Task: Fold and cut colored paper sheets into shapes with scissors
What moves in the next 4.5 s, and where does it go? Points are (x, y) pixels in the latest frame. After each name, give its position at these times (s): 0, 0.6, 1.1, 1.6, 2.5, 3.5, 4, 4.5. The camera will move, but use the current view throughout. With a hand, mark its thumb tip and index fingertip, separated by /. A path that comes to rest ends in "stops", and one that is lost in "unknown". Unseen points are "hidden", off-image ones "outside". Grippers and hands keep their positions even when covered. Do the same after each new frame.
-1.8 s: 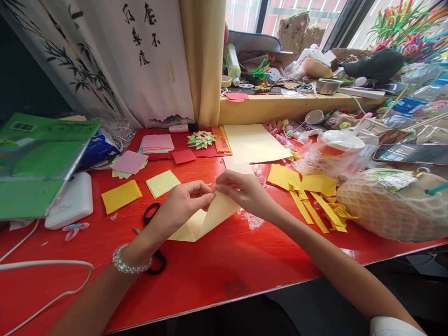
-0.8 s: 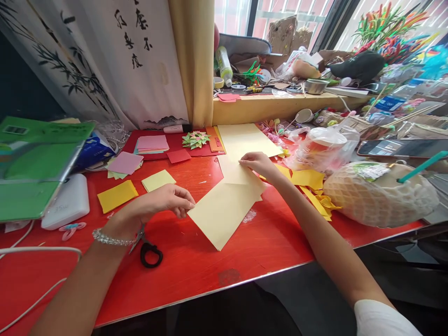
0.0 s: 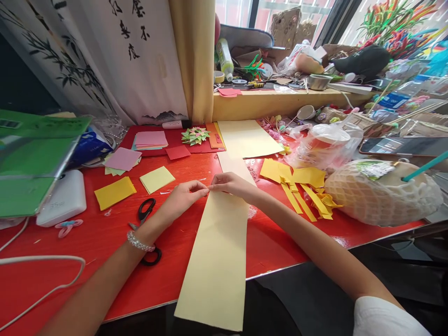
large pale yellow creased paper sheet: (219, 250) (223, 239) (229, 235) (226, 219) (222, 235) (224, 222) (239, 196) (215, 255)
left hand: (210, 189)/(210, 193) (213, 195)/(211, 199) (217, 205)/(215, 209) (213, 198)/(211, 202) (209, 189)/(208, 192) (213, 199)/(210, 203) (196, 228)/(193, 234) (211, 194)/(210, 203)
right hand: (208, 187)/(214, 191) (213, 180)/(217, 183) (225, 174)/(227, 179) (226, 170)/(232, 176) (218, 177)/(225, 186) (224, 166)/(228, 173) (244, 155)/(248, 161) (207, 188)/(213, 194)

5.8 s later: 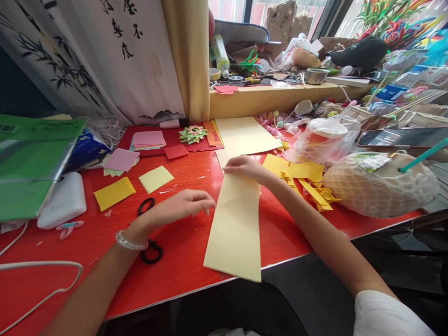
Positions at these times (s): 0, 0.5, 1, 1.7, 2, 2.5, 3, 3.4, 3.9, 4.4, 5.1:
large pale yellow creased paper sheet: (237, 221) (206, 248) (227, 203) (217, 252) (214, 253) (215, 238) (224, 236) (225, 226) (233, 198) (223, 231) (214, 250)
left hand: (214, 203)/(214, 213) (209, 191)/(204, 200) (208, 196)/(205, 203) (209, 189)/(207, 195) (208, 190)/(208, 196) (208, 193)/(206, 198) (213, 196)/(213, 200) (212, 194)/(213, 199) (210, 199)/(208, 203) (208, 195)/(208, 200) (208, 188)/(210, 190)
right hand: (224, 169)/(228, 175) (208, 182)/(212, 187) (234, 155)/(235, 160) (208, 184)/(209, 189) (207, 184)/(211, 191) (213, 174)/(216, 181) (214, 179)/(220, 183) (218, 169)/(225, 175) (238, 151)/(242, 157) (214, 174)/(218, 182) (207, 183)/(212, 186)

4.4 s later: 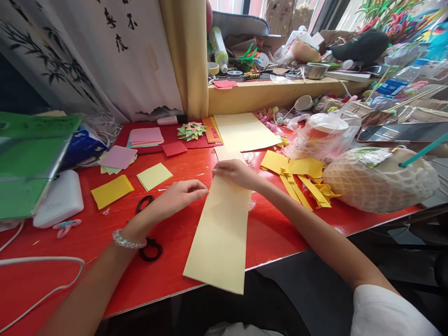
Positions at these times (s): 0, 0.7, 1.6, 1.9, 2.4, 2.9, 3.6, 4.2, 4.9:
large pale yellow creased paper sheet: (223, 229) (214, 247) (226, 213) (237, 197) (232, 210) (209, 250) (228, 202) (235, 204) (220, 246)
left hand: (208, 192)/(208, 197) (208, 186)/(210, 188) (212, 192)/(212, 198) (214, 202)/(213, 207) (209, 199)/(208, 206) (206, 186)/(208, 190) (210, 193)/(209, 199) (215, 212)/(213, 220) (208, 188)/(209, 192)
right hand: (213, 171)/(217, 179) (206, 181)/(211, 184) (223, 157)/(227, 161) (239, 144)/(242, 149) (225, 157)/(231, 161) (207, 180)/(212, 184) (233, 149)/(238, 155) (229, 153)/(235, 158) (206, 180)/(211, 186)

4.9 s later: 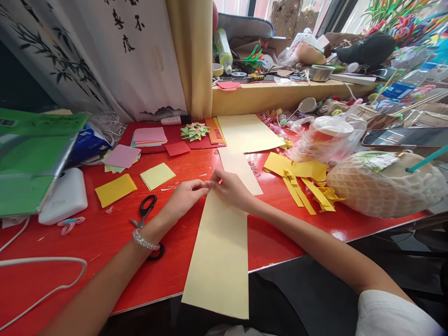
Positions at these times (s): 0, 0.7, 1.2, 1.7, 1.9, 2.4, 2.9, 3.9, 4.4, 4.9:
large pale yellow creased paper sheet: (222, 247) (244, 190) (232, 232) (218, 246) (221, 225) (247, 193) (221, 251) (239, 205) (234, 208) (209, 207)
left hand: (211, 189)/(212, 192) (217, 202)/(213, 207) (210, 189)/(209, 193) (210, 190)/(208, 196) (213, 192)/(211, 198) (216, 228)/(213, 233) (214, 192)/(212, 195) (216, 204)/(210, 209) (197, 208)/(183, 216) (199, 190)/(196, 187)
right hand: (209, 181)/(214, 186) (248, 141)/(252, 148) (216, 174)/(224, 179) (208, 179)/(217, 185) (219, 164)/(226, 171) (247, 145)/(251, 152) (208, 182)/(215, 187) (237, 149)/(243, 155) (238, 157)/(242, 163) (228, 164)/(226, 157)

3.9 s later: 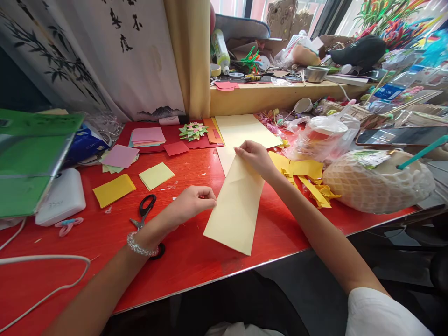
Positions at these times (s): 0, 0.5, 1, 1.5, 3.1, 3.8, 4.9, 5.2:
large pale yellow creased paper sheet: (238, 203) (233, 206) (208, 206) (207, 199) (213, 187) (220, 175) (233, 252) (234, 252)
left hand: (216, 203)/(210, 207) (197, 207)/(183, 215) (199, 189)/(195, 187) (198, 179)/(196, 175) (182, 168)/(183, 168) (208, 222)/(219, 204) (218, 198)/(216, 202) (219, 197)/(215, 202)
right hand: (235, 148)/(241, 155) (237, 156)/(240, 162) (227, 164)/(224, 156) (230, 166)/(231, 171) (243, 140)/(232, 162) (234, 157)/(230, 158) (220, 199)/(222, 203) (220, 196)/(220, 203)

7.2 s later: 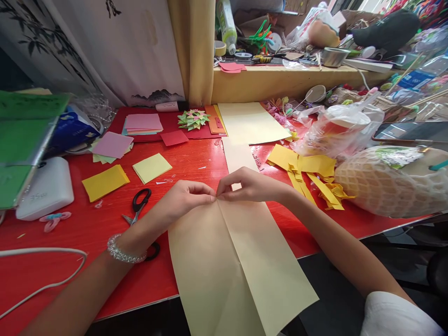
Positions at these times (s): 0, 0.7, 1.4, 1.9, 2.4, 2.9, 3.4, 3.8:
large pale yellow creased paper sheet: (237, 261) (231, 254) (229, 250) (230, 250) (230, 250) (230, 249) (210, 234) (213, 222)
left hand: (217, 199)/(218, 202) (211, 192)/(209, 197) (207, 186)/(206, 193) (209, 187)/(207, 193) (209, 186)/(207, 193) (208, 186)/(206, 193) (192, 175)/(190, 167) (200, 193)/(196, 172)
right hand: (223, 198)/(220, 203) (218, 190)/(219, 194) (212, 186)/(212, 190) (213, 186)/(213, 190) (213, 186)/(213, 190) (213, 185)/(214, 187) (206, 200)/(200, 176) (211, 186)/(205, 170)

